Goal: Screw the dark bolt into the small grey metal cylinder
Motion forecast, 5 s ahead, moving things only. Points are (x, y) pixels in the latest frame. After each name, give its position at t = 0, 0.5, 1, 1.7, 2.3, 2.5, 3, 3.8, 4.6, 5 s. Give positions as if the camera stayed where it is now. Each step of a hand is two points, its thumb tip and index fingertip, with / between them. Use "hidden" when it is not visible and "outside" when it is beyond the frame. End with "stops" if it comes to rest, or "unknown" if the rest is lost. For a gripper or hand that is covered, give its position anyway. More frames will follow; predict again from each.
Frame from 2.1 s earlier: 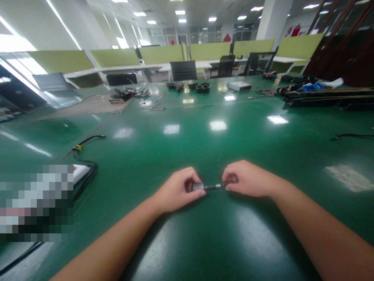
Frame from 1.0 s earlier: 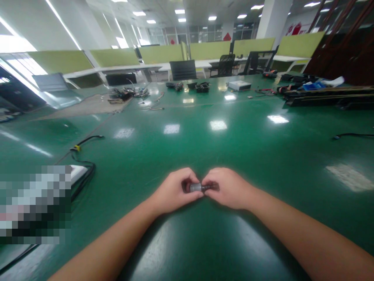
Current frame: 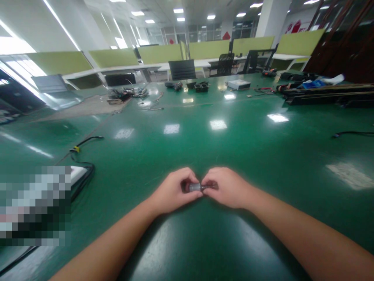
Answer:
right hand: (206, 191)/(203, 190) (208, 191)/(207, 190) (211, 191)/(210, 189) (216, 191)/(213, 189) (224, 189)/(219, 188) (228, 190)/(224, 190) (216, 187)/(213, 185) (209, 192)/(204, 184) (206, 191)/(204, 190) (206, 192)/(204, 190)

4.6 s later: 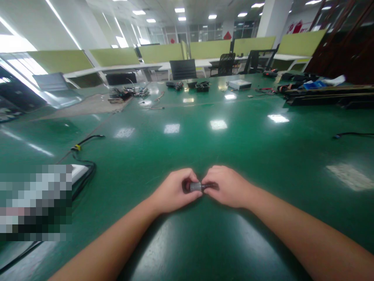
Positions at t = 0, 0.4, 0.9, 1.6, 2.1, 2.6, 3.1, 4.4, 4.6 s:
right hand: (206, 190)/(204, 190) (206, 191)/(204, 190) (209, 191)/(207, 189) (214, 191)/(212, 189) (216, 191)/(214, 190) (220, 191)/(217, 189) (225, 190)/(221, 189) (206, 189)/(203, 186) (206, 190)/(205, 188)

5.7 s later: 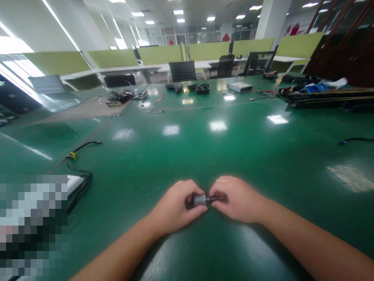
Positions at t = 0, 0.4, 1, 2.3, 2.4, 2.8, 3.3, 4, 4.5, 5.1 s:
right hand: (215, 205)/(213, 202) (216, 203)/(214, 201) (218, 200)/(216, 199) (230, 196)/(228, 194) (228, 197)/(226, 195) (209, 202)/(207, 198) (211, 200)/(209, 199) (210, 202)/(208, 201) (211, 203)/(210, 202) (216, 202)/(215, 201)

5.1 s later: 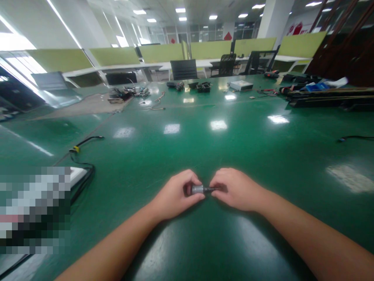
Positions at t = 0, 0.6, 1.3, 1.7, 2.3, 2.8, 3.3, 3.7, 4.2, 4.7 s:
right hand: (214, 194)/(213, 192) (219, 192)/(218, 192) (226, 190)/(224, 189) (214, 191)/(212, 190) (208, 193)/(206, 191) (209, 194)/(208, 192) (211, 195)/(210, 192) (212, 194)/(211, 193) (214, 194)/(213, 192) (219, 193)/(218, 192)

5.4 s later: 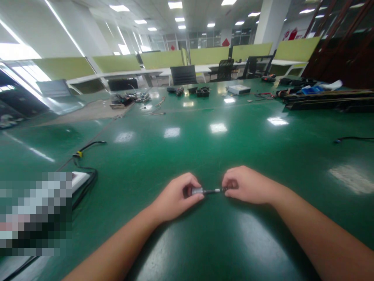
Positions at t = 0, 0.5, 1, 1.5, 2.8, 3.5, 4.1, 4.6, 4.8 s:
right hand: (228, 193)/(225, 192) (208, 196)/(208, 194) (208, 197)/(206, 194) (209, 197)/(207, 195) (214, 197)/(213, 196) (219, 197)/(217, 196) (230, 193)/(227, 193) (223, 195)/(220, 193) (210, 197)/(208, 195)

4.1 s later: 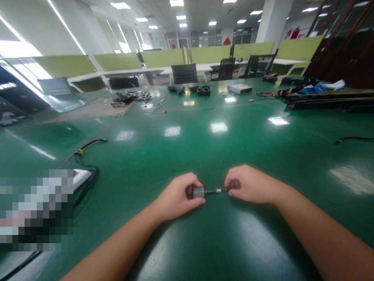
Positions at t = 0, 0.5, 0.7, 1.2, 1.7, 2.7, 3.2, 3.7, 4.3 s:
right hand: (231, 192)/(228, 192) (224, 194)/(221, 192) (211, 196)/(208, 194) (210, 196)/(208, 194) (212, 196)/(209, 194) (217, 196)/(214, 195) (221, 196)/(217, 195) (224, 196)/(220, 195) (231, 194)/(226, 194)

